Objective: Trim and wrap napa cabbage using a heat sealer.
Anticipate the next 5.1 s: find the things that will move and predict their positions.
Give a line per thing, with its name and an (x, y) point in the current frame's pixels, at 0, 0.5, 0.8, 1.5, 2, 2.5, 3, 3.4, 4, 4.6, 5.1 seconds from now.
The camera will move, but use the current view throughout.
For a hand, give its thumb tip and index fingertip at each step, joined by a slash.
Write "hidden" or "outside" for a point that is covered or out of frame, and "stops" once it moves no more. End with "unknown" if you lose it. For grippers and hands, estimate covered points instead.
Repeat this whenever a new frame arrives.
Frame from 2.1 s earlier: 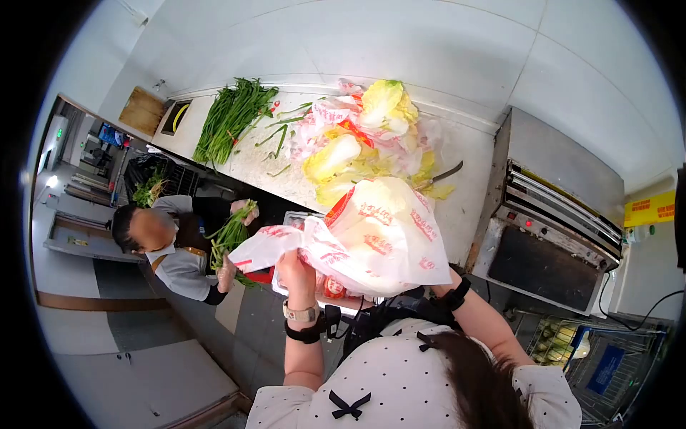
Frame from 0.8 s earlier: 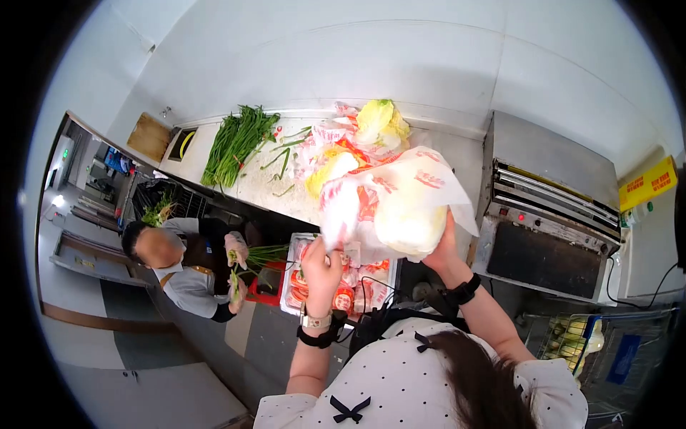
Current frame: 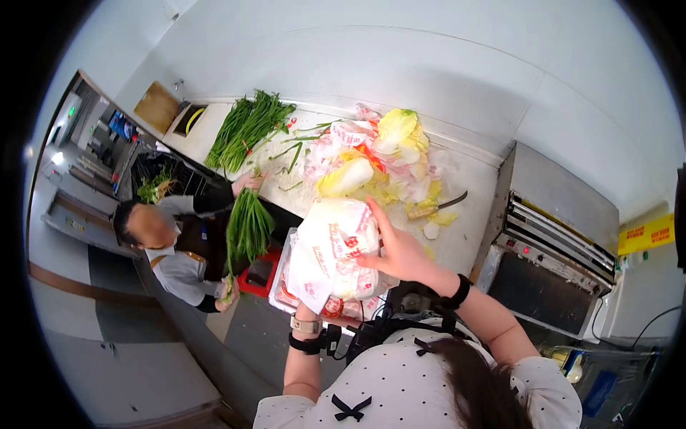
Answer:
napa cabbage head: (345, 247) (319, 277) (318, 276) (297, 252) (295, 273) (331, 244) (368, 228) (388, 220) (408, 253) hidden hidden
white wrapper with red print: (334, 250) (321, 279) (318, 277) (314, 229) (372, 132) (375, 120) stops
wooden-handled knife: (437, 207) (437, 207) (437, 207) (437, 207) (437, 207) (437, 208) (455, 210) (448, 222) (455, 230) (489, 240) (453, 217)
left hand: (318, 267)/(322, 246) (289, 292)/(303, 276) (286, 296)/(300, 280) (278, 286)/(292, 266) (275, 298)/(289, 280) (316, 265)/(323, 253) (347, 246)/(358, 237) (369, 246)/(373, 229) (372, 260)/(375, 247) unknown
right hand: (359, 256)/(370, 202) (327, 238)/(319, 232) (328, 232)/(318, 226) (341, 172)/(336, 172) (416, 125)/(424, 115) (418, 211)/(421, 207) (441, 229)/(445, 220) (432, 236)/(430, 223) (462, 254)/(436, 238) (485, 267)/(483, 248) (443, 237)/(458, 218)

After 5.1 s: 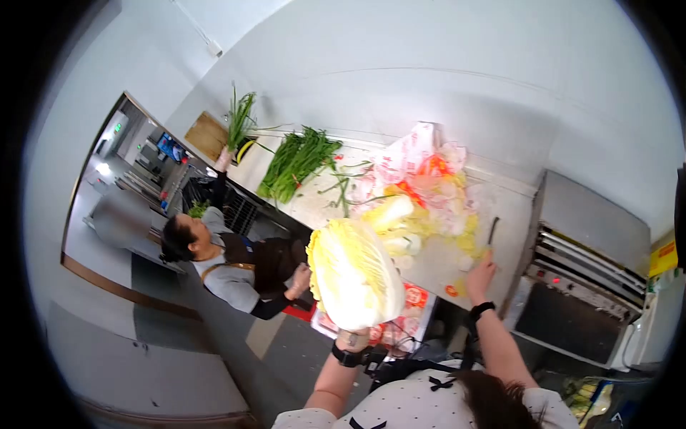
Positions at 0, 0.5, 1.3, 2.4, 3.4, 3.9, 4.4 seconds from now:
napa cabbage head: hidden (354, 231) (408, 237) (402, 250) (406, 254) (409, 255) (412, 256)
right hand: (478, 268)/(492, 250) (369, 273)/(387, 226) (413, 262)/(435, 219) (415, 252)/(417, 235) (412, 262)/(412, 249) (415, 268)/(425, 245) (409, 268)/(414, 244)

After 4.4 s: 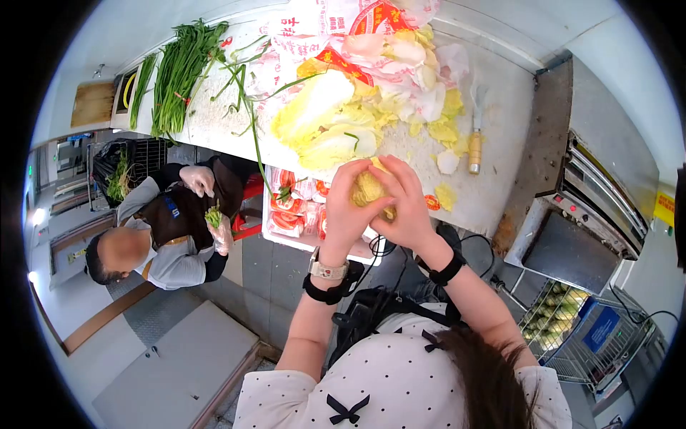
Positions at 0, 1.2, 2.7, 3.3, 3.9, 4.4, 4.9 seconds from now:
napa cabbage head: (371, 191) (350, 182) (350, 179) (359, 170) (371, 174) (362, 178) (332, 181)
yellow-white cabbage leaf: hidden (441, 168) (396, 64) stops
left hand: (384, 199)/(363, 157) (310, 170)/(315, 158) (301, 196)/(317, 180) (343, 202)/(331, 181) (363, 207)/(345, 177) (353, 180)/(332, 159) (297, 186)/(290, 174)
right hand: (370, 212)/(371, 171) (487, 170)/(476, 158) (326, 224)/(316, 193) (358, 199)/(360, 174) (379, 197)/(378, 180) (395, 208)/(400, 200) (468, 157)/(468, 151)

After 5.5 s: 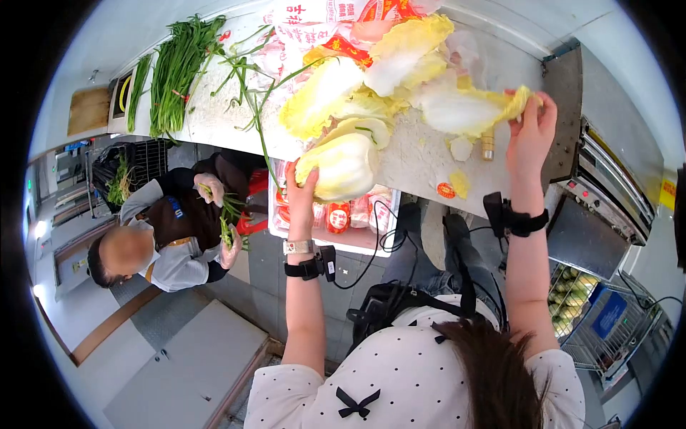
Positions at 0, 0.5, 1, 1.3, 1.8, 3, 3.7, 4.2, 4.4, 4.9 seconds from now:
napa cabbage head: (338, 167) (347, 167) (368, 163) (365, 162) (378, 250) (383, 338) (379, 271) (382, 252) (389, 239) (401, 229)
yellow-white cabbage leaf: (472, 109) (446, 75) stops
left hand: (314, 171)/(301, 160) (327, 183)/(312, 173) (345, 183)/(343, 178) (371, 184)/(347, 163) (349, 231)/(346, 167) (265, 402)/(325, 265) (314, 347)/(350, 221) (297, 290)/(353, 209) (305, 269)/(355, 204) (327, 257)/(366, 198)
right hand: (532, 98)/(529, 93) (459, 145)/(480, 119) (379, 203)/(403, 159) (372, 196)/(393, 159) (412, 244)/(433, 238) (502, 423)/(554, 423) (491, 322)/(494, 312) (449, 301)/(454, 265) (451, 291)/(452, 258) (474, 288)/(478, 259)

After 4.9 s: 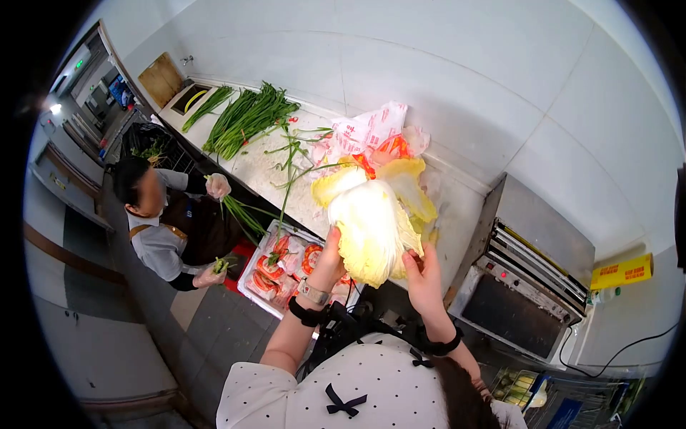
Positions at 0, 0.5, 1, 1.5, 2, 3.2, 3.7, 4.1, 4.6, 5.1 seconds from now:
napa cabbage head: (369, 231) (365, 233) (367, 231) (367, 233) (377, 238) (378, 238) (381, 242) (381, 242) (379, 243) (371, 244)
left hand: (332, 224)/(355, 217) (333, 225)/(356, 216) (342, 230)/(354, 215) (342, 233)/(354, 215) (353, 234)/(359, 218) (362, 234)/(363, 215) (368, 237)/(367, 215) (372, 239)/(366, 214) (374, 243)/(364, 213) (368, 242)/(361, 213)
right hand: (402, 255)/(405, 244) (397, 257)/(394, 249) (401, 253)/(402, 244) (399, 249)/(406, 236) (401, 248)/(403, 239) (392, 257)/(406, 251) (392, 252)/(418, 233) (397, 257)/(418, 226) (402, 254)/(419, 224) (381, 249)/(404, 219)

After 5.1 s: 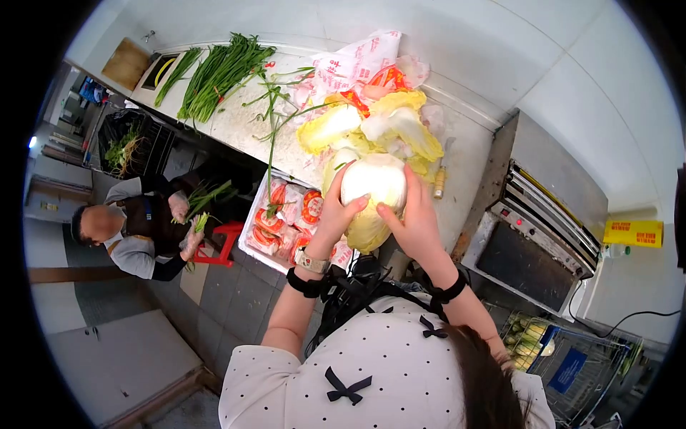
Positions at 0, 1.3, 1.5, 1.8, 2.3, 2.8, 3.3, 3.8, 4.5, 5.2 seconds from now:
napa cabbage head: (372, 199) (361, 193) (362, 195) (363, 195) (358, 191) (355, 190) (356, 193) (357, 194) (333, 182) (336, 183)
left hand: (367, 197)/(356, 162) (351, 180)/(343, 162) (350, 180)/(344, 164) (352, 180)/(347, 163) (343, 176)/(341, 164) (335, 175)/(338, 166) (335, 177)/(348, 170) (321, 175)/(349, 166) (292, 179)/(317, 163) (293, 187)/(314, 170)
right hand: (384, 206)/(410, 167) (380, 215)/(399, 189) (381, 212)/(386, 201) (384, 210)/(386, 200) (367, 224)/(390, 196) (363, 226)/(390, 185) (394, 216)/(393, 185) (425, 197)/(428, 171) (357, 215)/(373, 203) (370, 212)/(377, 204)

